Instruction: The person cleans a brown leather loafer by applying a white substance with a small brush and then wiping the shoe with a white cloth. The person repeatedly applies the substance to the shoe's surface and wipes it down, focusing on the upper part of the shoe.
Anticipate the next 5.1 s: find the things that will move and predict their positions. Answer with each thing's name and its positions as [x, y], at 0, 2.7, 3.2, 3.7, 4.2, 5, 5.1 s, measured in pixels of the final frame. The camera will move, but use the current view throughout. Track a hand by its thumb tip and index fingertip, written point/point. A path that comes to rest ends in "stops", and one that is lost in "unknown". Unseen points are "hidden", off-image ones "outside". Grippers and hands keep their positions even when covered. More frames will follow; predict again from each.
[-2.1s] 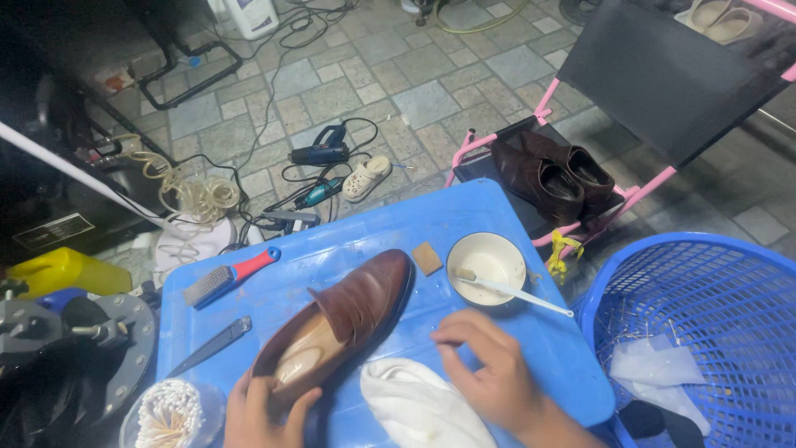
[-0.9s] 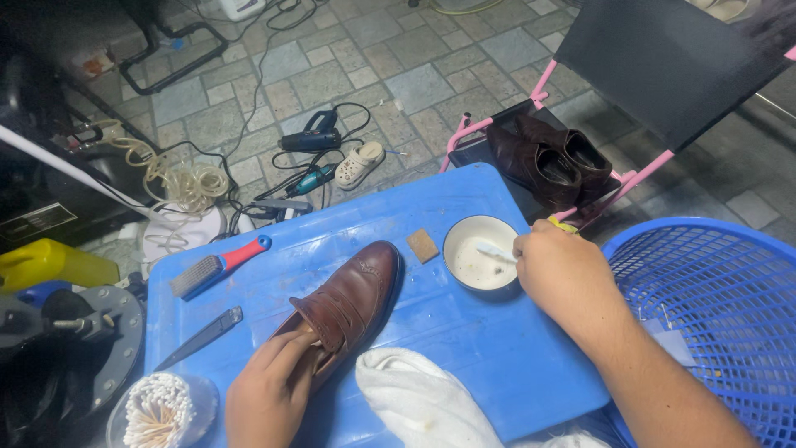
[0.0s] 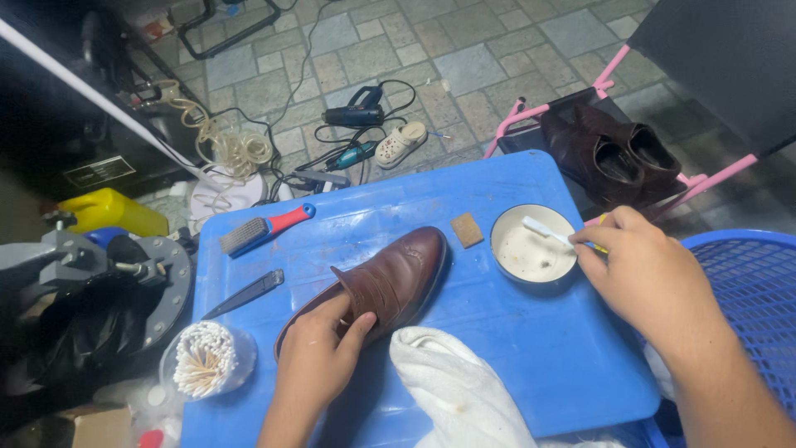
brown leather loafer: [371, 296] [393, 269] [399, 279] [387, 285] [404, 265] [418, 263] [419, 265]
white toothbrush: [570, 241] hidden hidden hidden [580, 250] [460, 286] [455, 292]
left hand: [371, 316]/[354, 309] [407, 313]/[388, 292] [383, 327]/[371, 272] [365, 300]/[357, 286] [366, 281]/[376, 260] [356, 275]/[379, 267] [353, 275]/[381, 266]

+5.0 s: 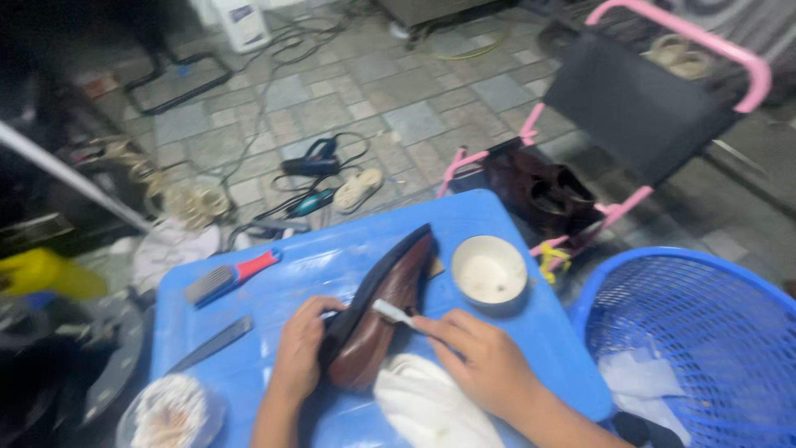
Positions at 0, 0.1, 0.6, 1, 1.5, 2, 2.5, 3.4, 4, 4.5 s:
brown leather loafer: [377, 305] [377, 307] [372, 310] [372, 313] [372, 315] [374, 314] [367, 313] [372, 313] [369, 313] [362, 296]
white toothbrush: [415, 324] [412, 329] [424, 305] [411, 323] [406, 323] [394, 337] [386, 350] [515, 272] [516, 267] [382, 353]
left hand: [316, 322]/[340, 313] [313, 323]/[342, 312] [318, 336]/[338, 318] [323, 342]/[338, 319] [328, 337]/[338, 320] [329, 327]/[341, 318] [292, 330]/[337, 318] [312, 342]/[339, 319] [283, 343]/[344, 316] [273, 327]/[340, 301]
right hand: [433, 351]/[417, 325] [426, 358]/[411, 332] [434, 349]/[418, 322] [426, 355]/[408, 324] [420, 354]/[404, 325] [411, 354]/[400, 333] [400, 380]/[384, 356] [523, 285]/[519, 273] [526, 283]/[521, 271] [403, 366]/[391, 343]

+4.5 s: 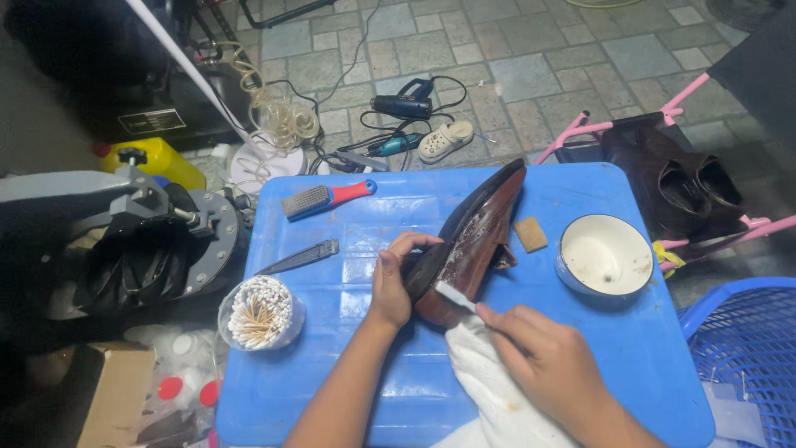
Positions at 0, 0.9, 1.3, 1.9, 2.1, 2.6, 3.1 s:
white toothbrush: [478, 309] [478, 330] [642, 267] [637, 276] [620, 251] [483, 309] [466, 324]
left hand: [378, 254]/[436, 245] [379, 247]/[435, 250] [427, 264]/[432, 254] [423, 263]/[432, 248] [421, 266]/[431, 251] [414, 267]/[425, 252] [413, 264]/[425, 250]
right hand: [498, 328]/[490, 302] [503, 352]/[494, 329] [655, 281]/[649, 270] [656, 283]/[647, 281] [628, 275]/[623, 259] [504, 332]/[492, 304] [491, 341]/[481, 315]

